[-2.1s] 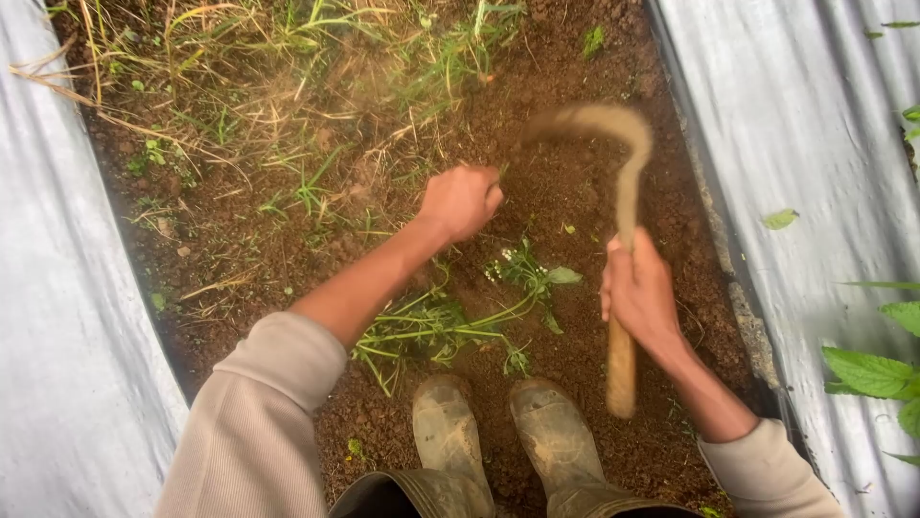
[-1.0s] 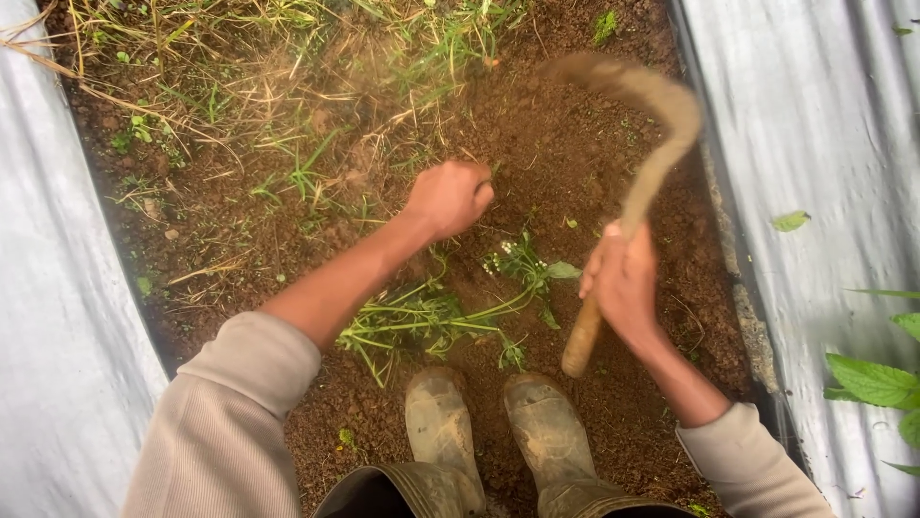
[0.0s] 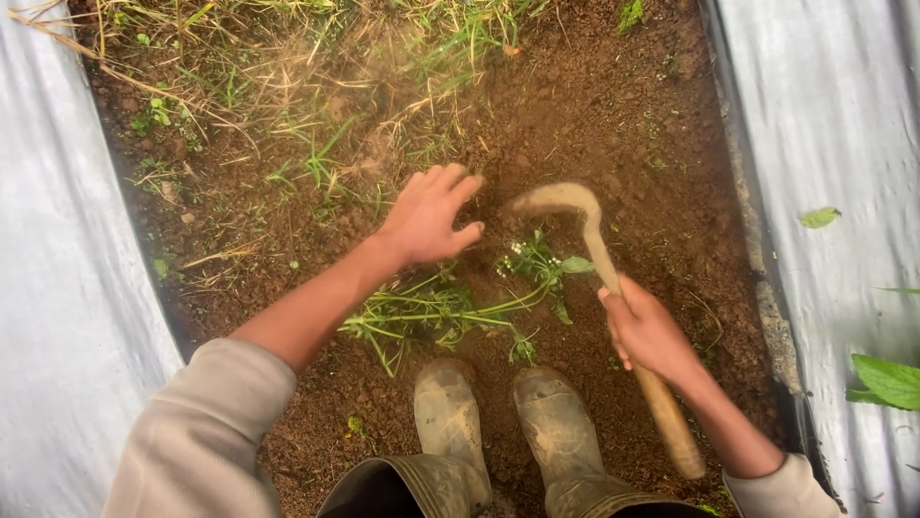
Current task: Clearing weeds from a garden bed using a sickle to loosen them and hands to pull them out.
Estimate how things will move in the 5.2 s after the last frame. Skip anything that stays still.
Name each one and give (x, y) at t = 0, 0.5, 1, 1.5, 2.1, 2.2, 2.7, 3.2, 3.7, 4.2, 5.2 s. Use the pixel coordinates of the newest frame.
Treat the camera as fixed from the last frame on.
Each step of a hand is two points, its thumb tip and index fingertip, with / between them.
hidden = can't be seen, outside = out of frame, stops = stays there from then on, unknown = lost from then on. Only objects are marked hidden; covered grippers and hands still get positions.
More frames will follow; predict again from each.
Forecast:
sickle with wooden handle: (602, 265) (573, 249) (644, 219) (669, 214) (687, 271) (701, 257) (678, 234) (559, 312) (573, 262) (591, 259) (556, 180)
left hand: (480, 225)/(482, 184) (470, 254)/(481, 223) (501, 308)/(489, 258) (562, 224)/(534, 196) (530, 215)/(529, 216) (531, 215)/(530, 217) (489, 264)/(462, 270) (478, 245)/(473, 246) (451, 264)/(444, 239) (476, 300)/(456, 254) (445, 154)/(443, 151)
right hand: (612, 296)/(597, 291) (573, 277)/(562, 274) (643, 251)/(628, 263) (663, 248)/(646, 262) (677, 310)/(657, 319) (676, 297)/(657, 303) (673, 273)/(654, 285) (577, 337)/(576, 350) (577, 285)/(567, 272) (596, 288)/(594, 299) (550, 207)/(542, 214)

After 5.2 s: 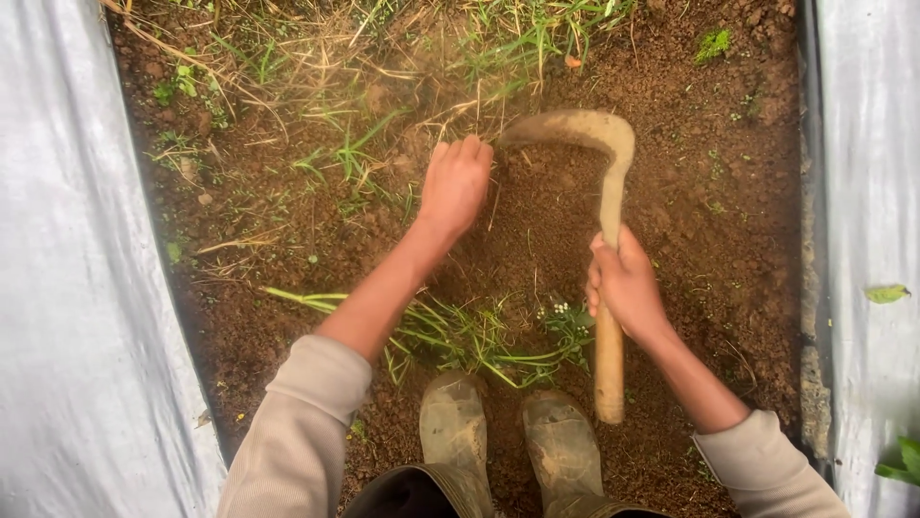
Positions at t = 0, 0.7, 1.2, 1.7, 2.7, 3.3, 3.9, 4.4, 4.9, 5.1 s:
sickle with wooden handle: (611, 216) (602, 210) (627, 205) (640, 211) (594, 242) (587, 255) (567, 281) (595, 222) (580, 245) (607, 224)
left hand: (485, 164)/(483, 160) (491, 164)/(482, 156) (481, 166)/(486, 166) (475, 178)/(480, 183) (476, 196)/(479, 194) (465, 203)/(464, 208) (478, 195)/(473, 175) (457, 184)/(455, 184) (461, 192)/(458, 194) (460, 218)/(455, 218)
right hand: (600, 244)/(590, 249) (592, 245)/(580, 242) (614, 239)/(601, 238) (614, 244)/(604, 242) (584, 272)/(569, 275) (573, 285)/(564, 289) (570, 312)/(558, 314) (578, 262)/(569, 256) (575, 282)/(566, 281) (599, 263)/(588, 261)

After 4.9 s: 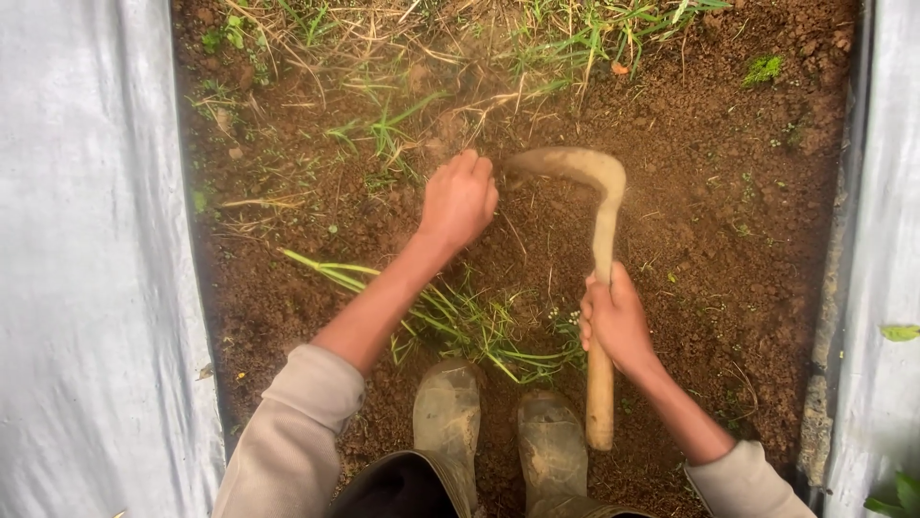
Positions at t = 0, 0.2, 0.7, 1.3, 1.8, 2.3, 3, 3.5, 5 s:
sickle with wooden handle: (604, 248) (635, 230) (573, 294) (619, 277) (667, 247) (652, 266) (688, 276) (684, 271) (593, 308)
left hand: (489, 182)/(485, 183) (484, 207)/(478, 207) (486, 216)/(491, 190) (496, 248)/(493, 224) (514, 275)/(512, 261) (511, 278)/(512, 263) (559, 290)/(563, 235) (537, 266)/(528, 241) (466, 269)/(460, 233)
right hand: (594, 284)/(585, 281) (621, 267)/(610, 264) (579, 326)/(567, 328) (613, 313)/(600, 312) (651, 286)/(639, 283) (642, 298)/(630, 299) (674, 315)/(662, 315) (669, 309)/(659, 310) (601, 341)/(590, 343)

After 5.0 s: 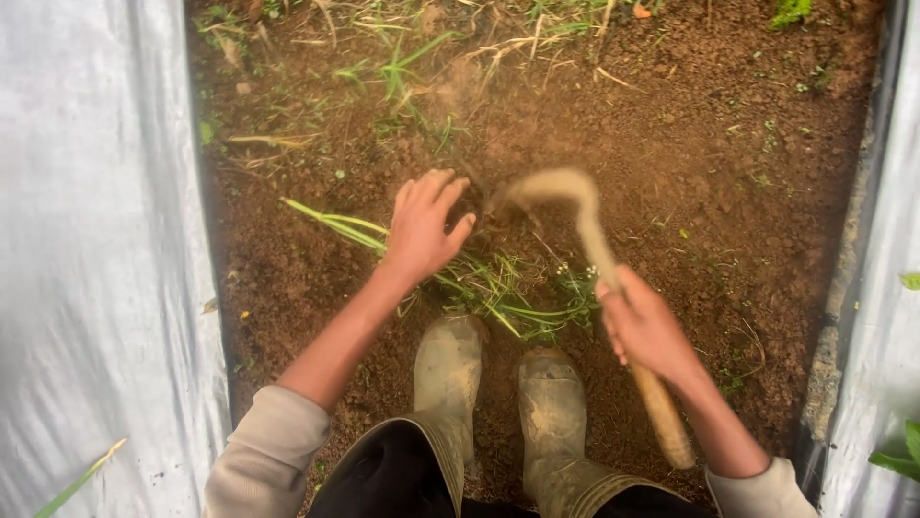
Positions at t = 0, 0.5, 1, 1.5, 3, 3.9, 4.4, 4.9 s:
sickle with wooden handle: (601, 259) (576, 152) (568, 153) (557, 151) (659, 102) (676, 148) (682, 126) (740, 108)
left hand: (473, 218)/(468, 181) (452, 287)/(438, 253) (464, 159)/(431, 143) (446, 130)/(441, 139) (517, 71)/(509, 67) (539, 84)/(535, 103) (541, 91)/(532, 112) (533, 97)/(522, 113)
right hand: (607, 292)/(596, 295) (565, 178)/(563, 181) (560, 182)/(556, 186) (552, 178)/(542, 182) (628, 142)/(623, 136) (659, 190)/(648, 190) (653, 166)/(645, 163) (680, 151)/(680, 138)

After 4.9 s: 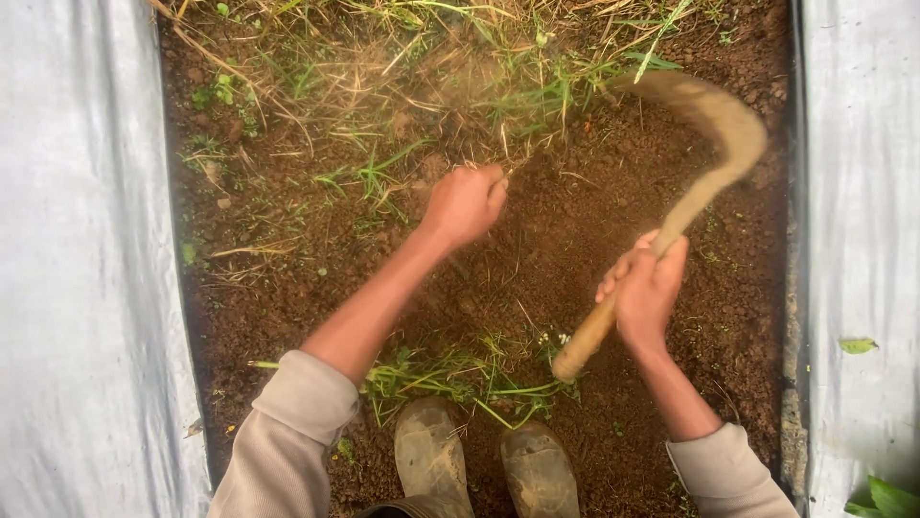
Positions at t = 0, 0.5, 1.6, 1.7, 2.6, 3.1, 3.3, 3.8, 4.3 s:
sickle with wooden handle: (687, 210) (629, 224) (615, 258) (605, 265) (559, 315) (627, 296) (596, 323) (553, 313) (570, 322)
left hand: (504, 195)/(496, 208) (507, 199)/(499, 211) (489, 208)/(485, 229) (475, 207)/(472, 227) (468, 264)/(459, 249) (487, 290)/(472, 282) (493, 285)/(488, 239) (474, 280)/(475, 259) (435, 296)/(447, 281)
right hand: (642, 245)/(641, 235) (609, 255)/(601, 251) (596, 292)/(586, 289) (591, 299)/(582, 296) (562, 347)/(551, 349) (620, 324)/(607, 328) (599, 357)/(588, 357) (557, 337)/(541, 335) (592, 358)/(584, 359)

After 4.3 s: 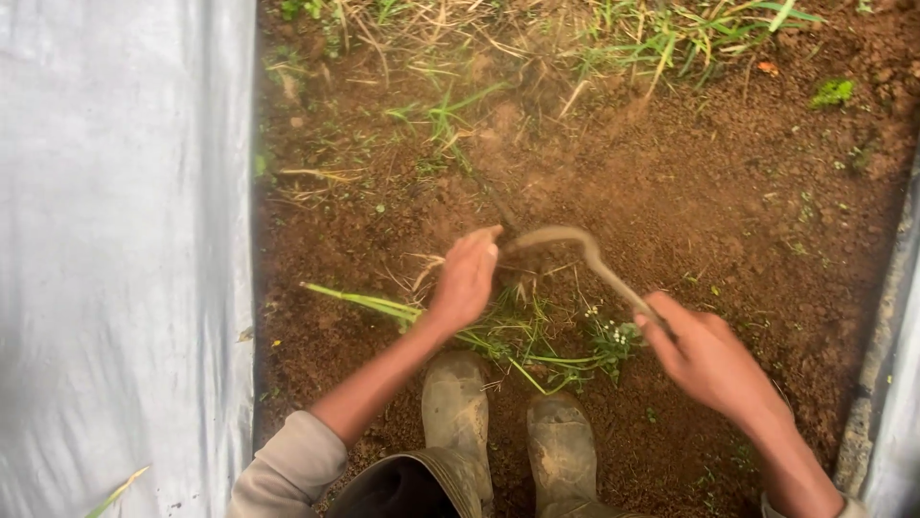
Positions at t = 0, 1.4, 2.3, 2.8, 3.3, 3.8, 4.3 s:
sickle with wooden handle: (627, 294) (636, 153) (609, 240) (624, 264) (652, 255) (682, 225) (621, 190)
short brown stick: (502, 210) (502, 210) (502, 210) (491, 249) (527, 209) (532, 199) (519, 263)
left hand: (490, 247)/(501, 236) (413, 143)/(407, 116) (427, 153)/(419, 128) (469, 192)/(500, 162) (469, 234)/(475, 212) (481, 219)/(487, 216) (493, 282)/(484, 269)
right hand: (645, 333)/(636, 333) (613, 193)/(600, 193) (606, 277)/(604, 281) (627, 296)/(620, 305) (652, 293)/(646, 299) (671, 261)/(667, 261) (614, 213)/(605, 213)

